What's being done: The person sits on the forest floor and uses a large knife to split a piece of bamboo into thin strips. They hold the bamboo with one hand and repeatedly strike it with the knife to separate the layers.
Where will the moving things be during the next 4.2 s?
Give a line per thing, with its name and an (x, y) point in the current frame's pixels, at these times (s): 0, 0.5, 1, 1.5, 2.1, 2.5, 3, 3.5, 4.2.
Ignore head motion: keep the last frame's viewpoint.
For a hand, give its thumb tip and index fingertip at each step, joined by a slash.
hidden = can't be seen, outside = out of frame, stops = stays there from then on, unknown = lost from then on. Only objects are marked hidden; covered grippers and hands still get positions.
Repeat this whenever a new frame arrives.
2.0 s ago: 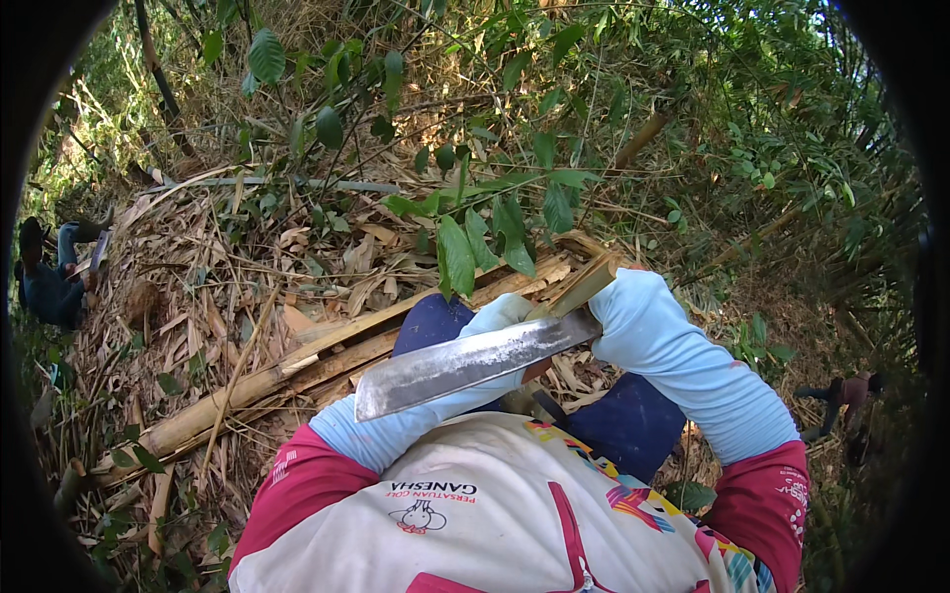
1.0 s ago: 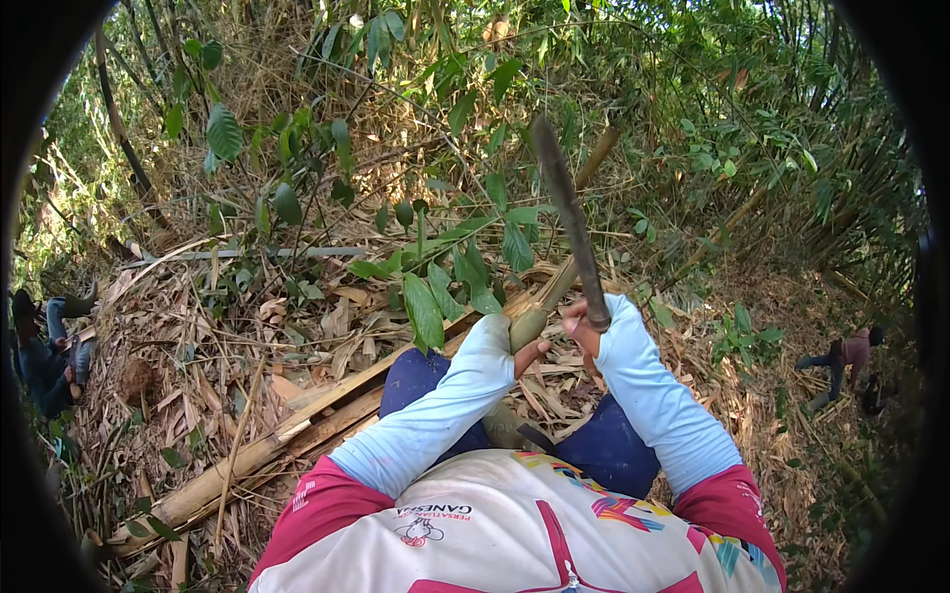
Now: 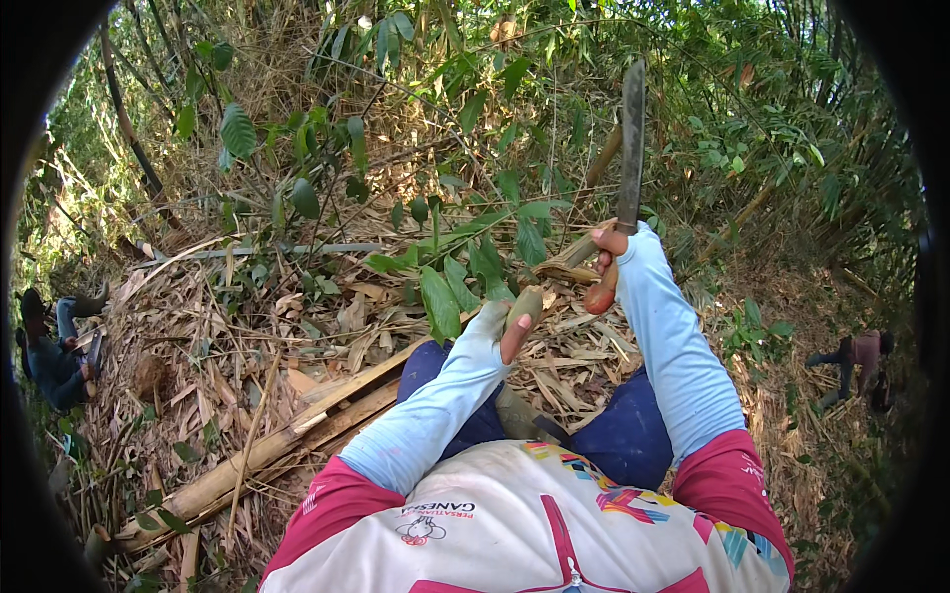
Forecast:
large steel machete: (631, 170) (633, 236) (571, 272) (562, 275) (542, 281) (478, 328) (427, 378) (426, 400) (432, 388)
carved bamboo piece: (518, 326) (470, 323) (424, 329) (441, 333) (456, 338) (458, 347) (472, 341) (468, 360) (468, 348)
left hand: (530, 321)/(521, 314) (487, 344)/(460, 311) (445, 324)/(424, 298) (444, 311)/(454, 294) (477, 322)/(464, 306) (481, 324)/(470, 300) (493, 371)/(487, 330) (511, 410)/(482, 331) (515, 384)/(491, 343)
right hand: (592, 231)/(603, 235) (610, 279)/(614, 274) (564, 333)/(570, 323) (557, 343)/(562, 327) (547, 356)/(553, 343) (549, 361)/(549, 334) (541, 371)/(527, 334) (528, 365)/(516, 346) (528, 359)/(528, 352)

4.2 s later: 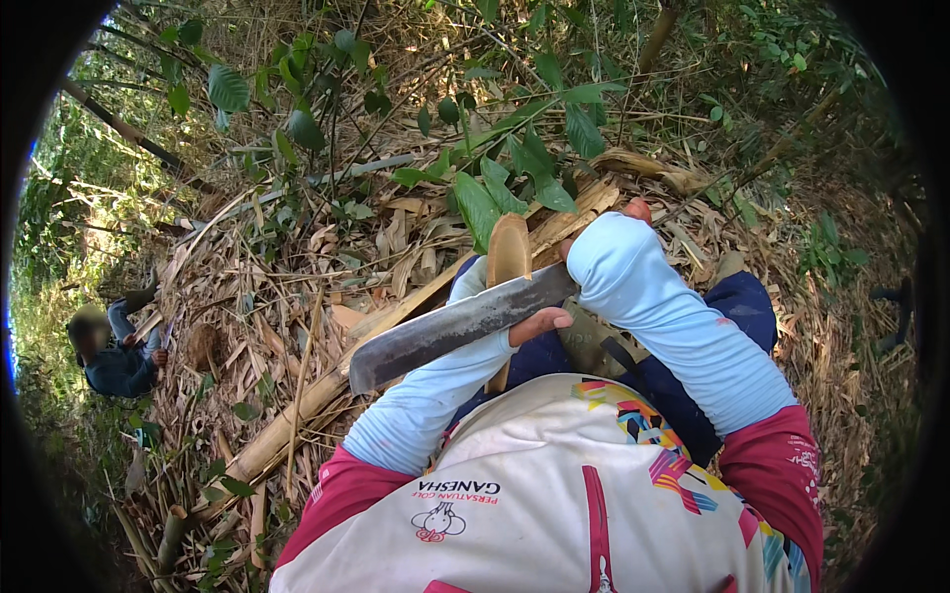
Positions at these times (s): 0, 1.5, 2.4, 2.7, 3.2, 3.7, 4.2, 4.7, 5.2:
large steel machete: (475, 319) (462, 317) (463, 294) (463, 290) (452, 324) (453, 325) (466, 260) (464, 299) (460, 313)
carved bamboo piece: (508, 274) (514, 271) (501, 258) (503, 253) (510, 274) (500, 274) (503, 289) (519, 265) (518, 275)
left hand: (568, 322)/(538, 264) (561, 327)/(532, 252) (553, 303)/(530, 273) (552, 305)/(521, 267) (566, 315)/(527, 268) (564, 317)/(516, 265) (558, 292)/(524, 256) (576, 320)/(518, 241) (571, 328)/(513, 248)
right hand: (588, 278)/(588, 268) (585, 289)/(574, 267) (580, 275)/(567, 253) (593, 277)/(579, 253) (570, 280)/(561, 266) (567, 274)/(563, 261) (584, 268)/(578, 244) (588, 293)/(575, 260) (586, 306)/(580, 280)

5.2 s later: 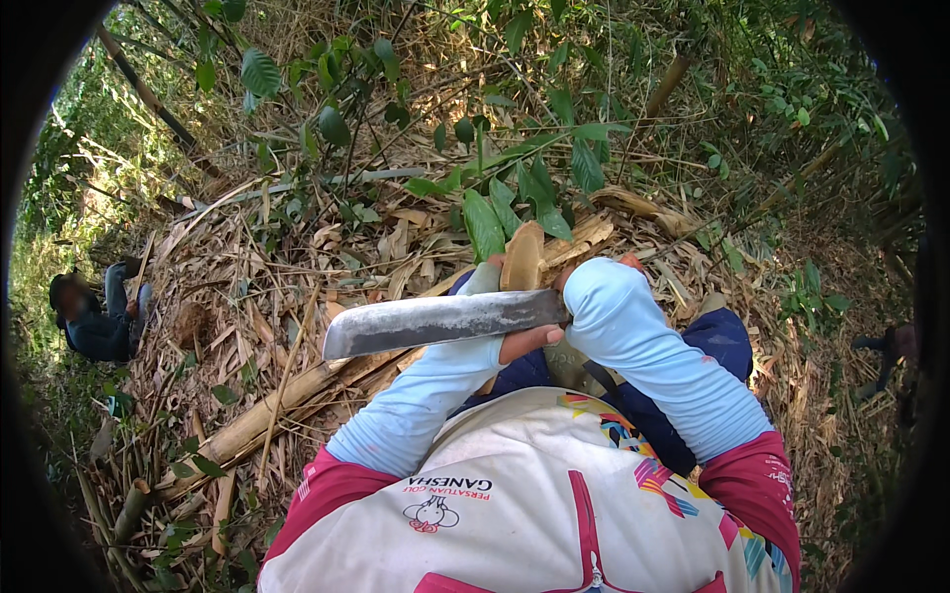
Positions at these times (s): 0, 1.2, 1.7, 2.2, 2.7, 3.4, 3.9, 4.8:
large steel machete: (457, 317) (566, 311) (595, 318) (608, 319) (624, 318) (623, 308) (616, 299) (605, 297)
carved bamboo piece: (518, 283) (482, 287) (497, 293) (509, 296) (525, 289) (523, 285) (521, 282) (508, 280)
left hand: (562, 334)/(516, 260) (525, 348)/(491, 257) (541, 344)/(502, 271) (554, 345)/(516, 265) (567, 337)/(534, 281) (564, 318)/(537, 285) (558, 305)/(534, 280) (552, 306)/(512, 249)
right hand: (575, 322)/(571, 299) (647, 333)/(656, 311) (679, 340)/(679, 316) (690, 345)/(690, 321) (703, 346)/(705, 319) (697, 335)/(706, 332) (681, 336)/(692, 318) (660, 340)/(666, 315)

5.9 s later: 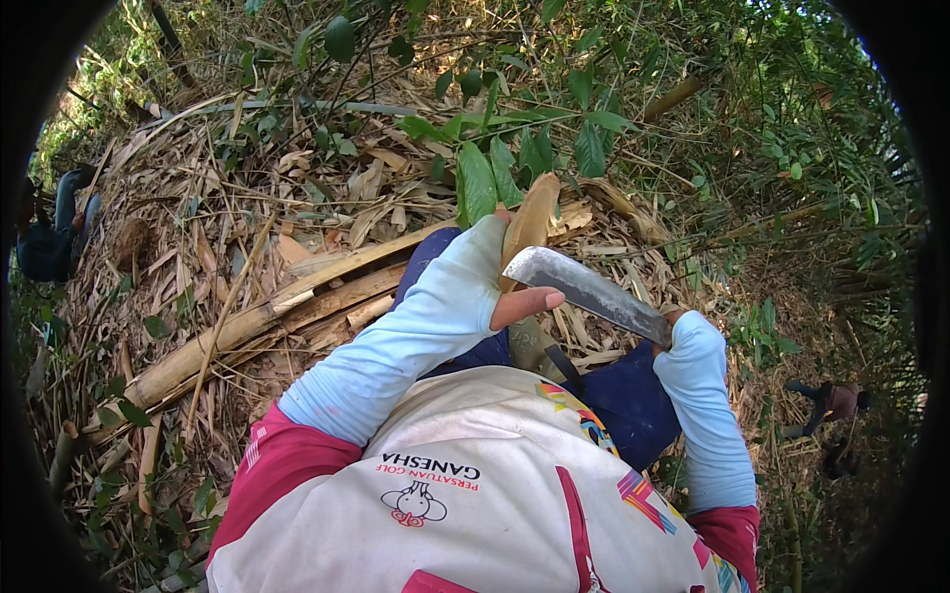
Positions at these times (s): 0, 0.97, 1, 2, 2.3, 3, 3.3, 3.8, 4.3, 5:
large steel machete: (594, 292) (595, 301) (597, 302) (595, 306) (593, 310) (599, 300) (595, 298) (606, 296) (613, 291) (685, 218)
carved bamboo piece: (520, 246) (532, 251) (534, 251) (525, 257) (530, 260) (531, 251) (536, 251) (546, 250) (546, 249) (505, 263)
left hand: (553, 305)/(521, 221) (556, 312)/(531, 242) (556, 313)/(532, 243) (557, 325)/(528, 238) (558, 330)/(537, 234) (552, 316)/(537, 257) (563, 320)/(542, 246) (558, 312)/(541, 246) (561, 308)/(538, 248) (550, 294)/(525, 213)
right hand: (655, 338)/(663, 324) (660, 343)/(667, 333) (660, 343)/(666, 332) (657, 351)/(666, 331) (657, 353)/(666, 336) (664, 343)/(668, 331) (659, 343)/(663, 326) (666, 338)/(673, 314) (671, 330)/(678, 303) (659, 295)/(667, 284)

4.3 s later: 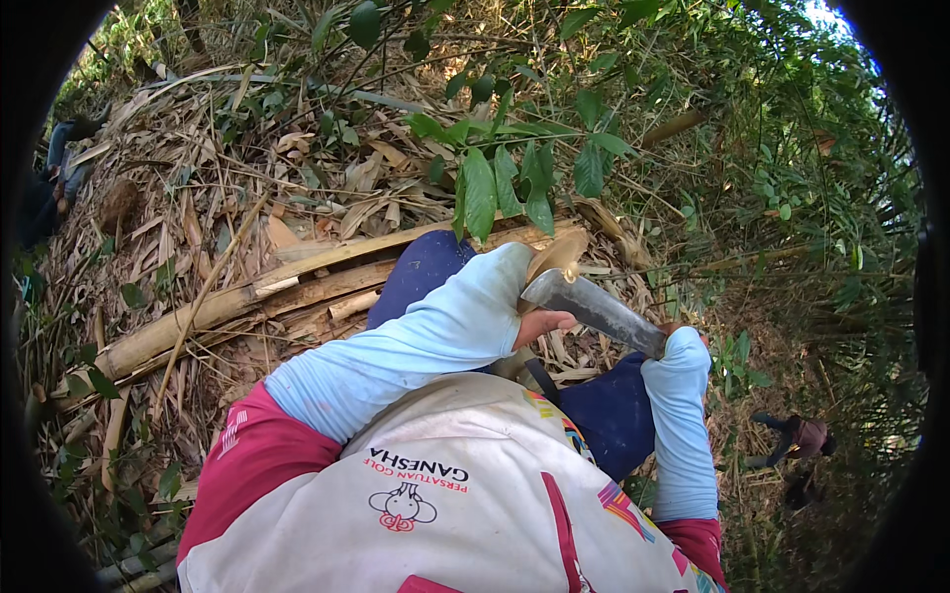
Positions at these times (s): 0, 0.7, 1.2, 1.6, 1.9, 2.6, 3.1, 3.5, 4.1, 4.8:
large steel machete: (600, 311) (678, 248) (584, 292) (551, 307) (539, 308) (439, 297) (416, 296) (428, 303) (448, 314) (457, 349)
carved bamboo piece: (546, 264) (505, 273) (484, 259) (494, 249) (510, 257) (497, 266) (497, 265) (509, 272) (525, 285) (537, 305)
left hand: (554, 323)/(537, 262) (547, 309)/(529, 226) (529, 276)/(504, 211) (513, 283)/(510, 221) (526, 351)/(520, 227) (509, 364)/(511, 228) (517, 359)/(511, 231) (542, 361)/(530, 244) (556, 360)/(540, 276) (563, 376)/(563, 302)
right hand: (653, 354)/(662, 329) (644, 319)/(653, 310) (622, 355)/(633, 332) (625, 360)/(633, 330) (620, 361)/(624, 330) (563, 334)/(561, 301) (553, 316)/(550, 297) (563, 317)/(561, 297) (579, 331)/(579, 308) (575, 330)/(581, 300)

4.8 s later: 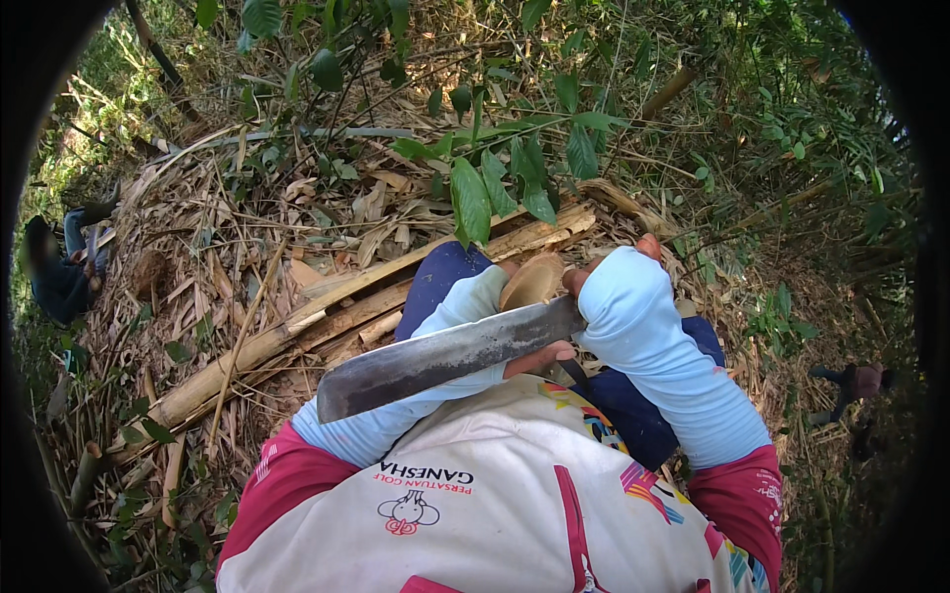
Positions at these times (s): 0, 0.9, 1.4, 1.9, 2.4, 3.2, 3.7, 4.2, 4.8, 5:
large steel machete: (466, 350) (482, 278) (467, 292) (468, 290) (480, 268) (710, 156) (757, 243) (526, 274) (504, 287) (497, 284)
carved bamboo piece: (525, 294) (536, 245) (543, 258) (534, 247) (528, 233) (553, 323) (541, 257) (551, 249) (574, 254) (565, 252)
left hand: (564, 359)/(551, 286) (559, 302)/(536, 245) (568, 323)/(542, 264) (570, 305)/(541, 256) (571, 281)/(541, 245) (554, 308)/(553, 265) (583, 261)/(565, 218) (563, 260)/(562, 235) (606, 315)/(588, 231) (597, 316)/(584, 263)
right hand: (579, 313)/(579, 281) (602, 285)/(592, 252) (586, 305)/(585, 268) (581, 294)/(586, 252) (579, 287)/(592, 246) (720, 234)/(721, 234) (721, 290)/(730, 289) (637, 299)/(635, 270) (616, 295)/(614, 266) (613, 290)/(612, 266)

